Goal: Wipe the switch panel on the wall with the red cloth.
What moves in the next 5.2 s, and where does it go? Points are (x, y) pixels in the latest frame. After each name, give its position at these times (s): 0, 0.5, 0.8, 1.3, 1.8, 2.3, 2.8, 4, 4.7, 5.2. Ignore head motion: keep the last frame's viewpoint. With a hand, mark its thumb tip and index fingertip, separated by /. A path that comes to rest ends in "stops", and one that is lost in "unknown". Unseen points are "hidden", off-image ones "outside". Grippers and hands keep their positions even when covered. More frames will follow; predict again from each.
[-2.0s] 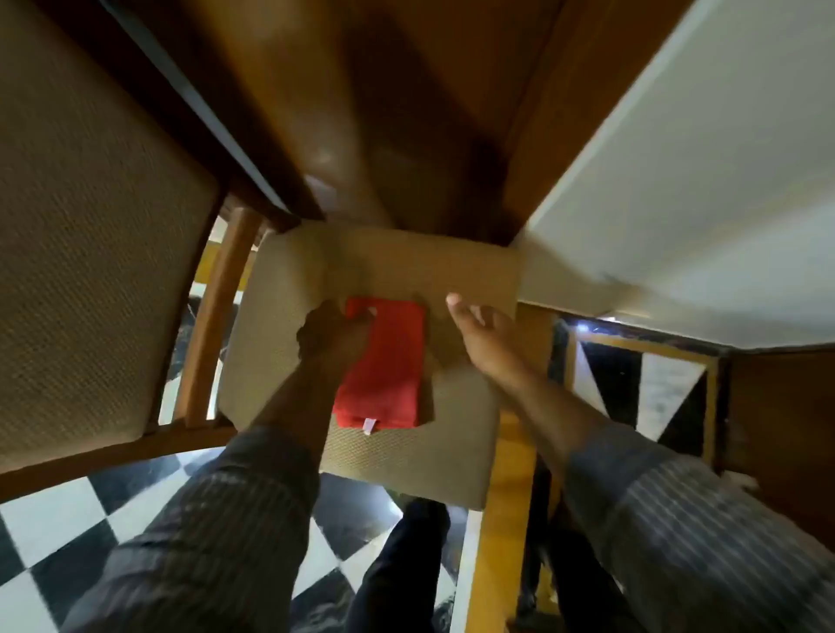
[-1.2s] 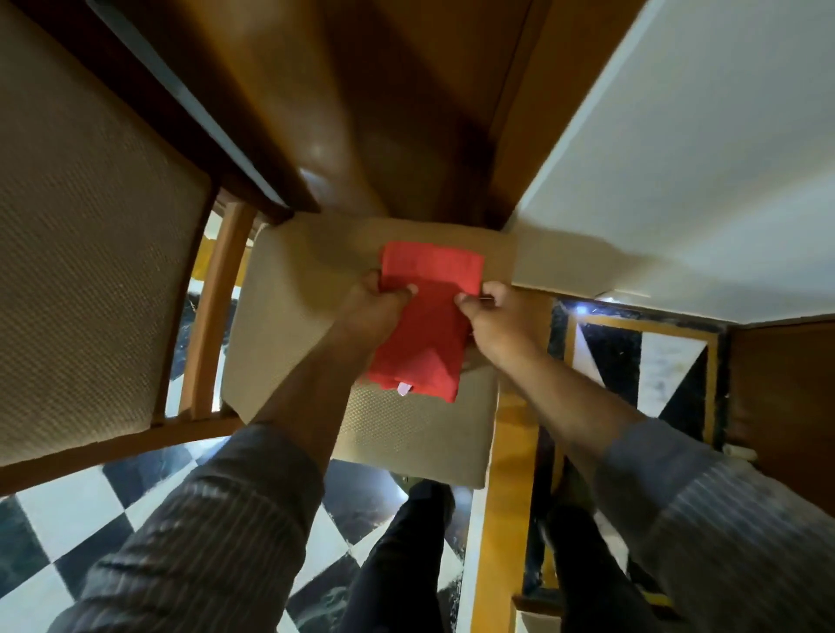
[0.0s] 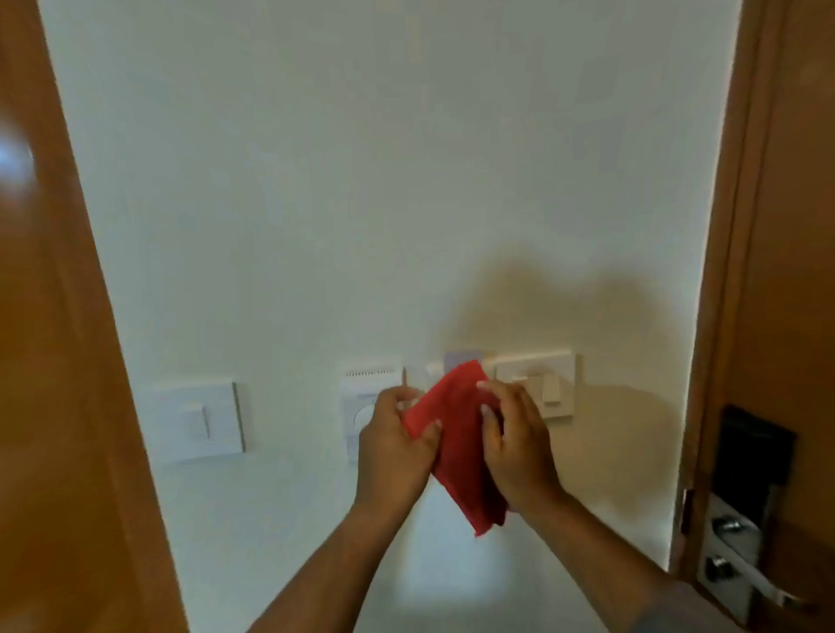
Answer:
folded red cloth: (461, 444) (467, 423) (476, 429) (464, 419) (471, 409) (471, 414) (478, 411) stops
left hand: (435, 422)/(422, 398) (439, 391)/(440, 400) (433, 383)/(427, 400) (437, 297)/(433, 226) (443, 306)/(431, 228) (444, 310)/(432, 236) stops
right hand: (487, 402)/(479, 385) (479, 393)/(473, 377) (427, 442)/(442, 390) (420, 432)/(428, 383) (439, 431)/(415, 396) (437, 437)/(422, 392) (448, 440)/(422, 397) (455, 428)/(426, 412) (456, 416)/(443, 382) (454, 426)/(441, 390)

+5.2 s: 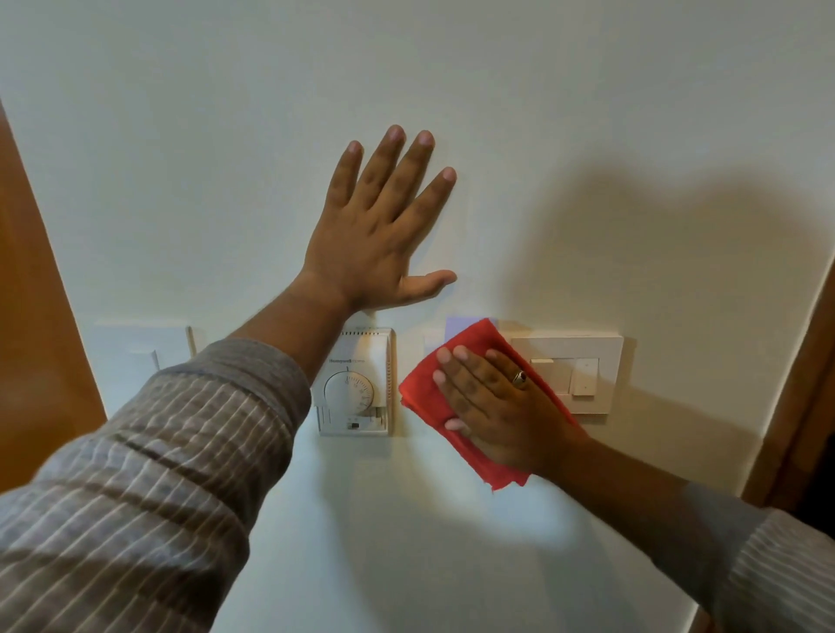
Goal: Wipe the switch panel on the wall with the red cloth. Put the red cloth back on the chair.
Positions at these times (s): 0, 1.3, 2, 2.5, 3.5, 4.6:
folded red cloth: (485, 401) (496, 412) (503, 419) (472, 398) (489, 415) (427, 486)
left hand: (451, 264)/(439, 159) (453, 264)/(441, 159) (451, 264)/(437, 159) (449, 265)/(436, 160) (449, 266)/(438, 162) (401, 431)/(413, 418)
right hand: (450, 409)/(437, 364) (460, 428)/(443, 386) (465, 424)/(462, 374) (427, 405)/(416, 355) (460, 423)/(450, 378) (441, 458)/(434, 455)

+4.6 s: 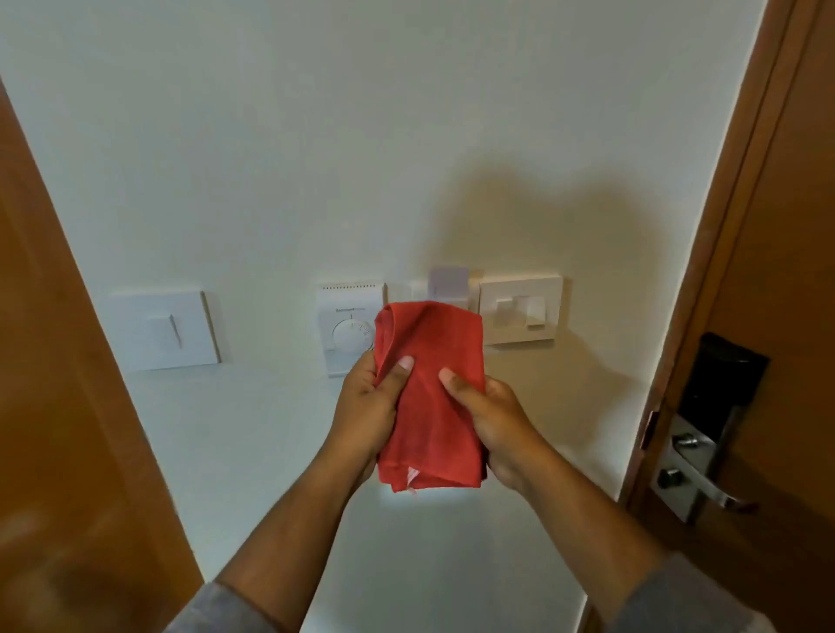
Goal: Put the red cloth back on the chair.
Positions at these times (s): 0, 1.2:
folded red cloth: (429, 394) outside
left hand: (406, 355)/(412, 346) outside
right hand: (440, 370)/(431, 374) outside

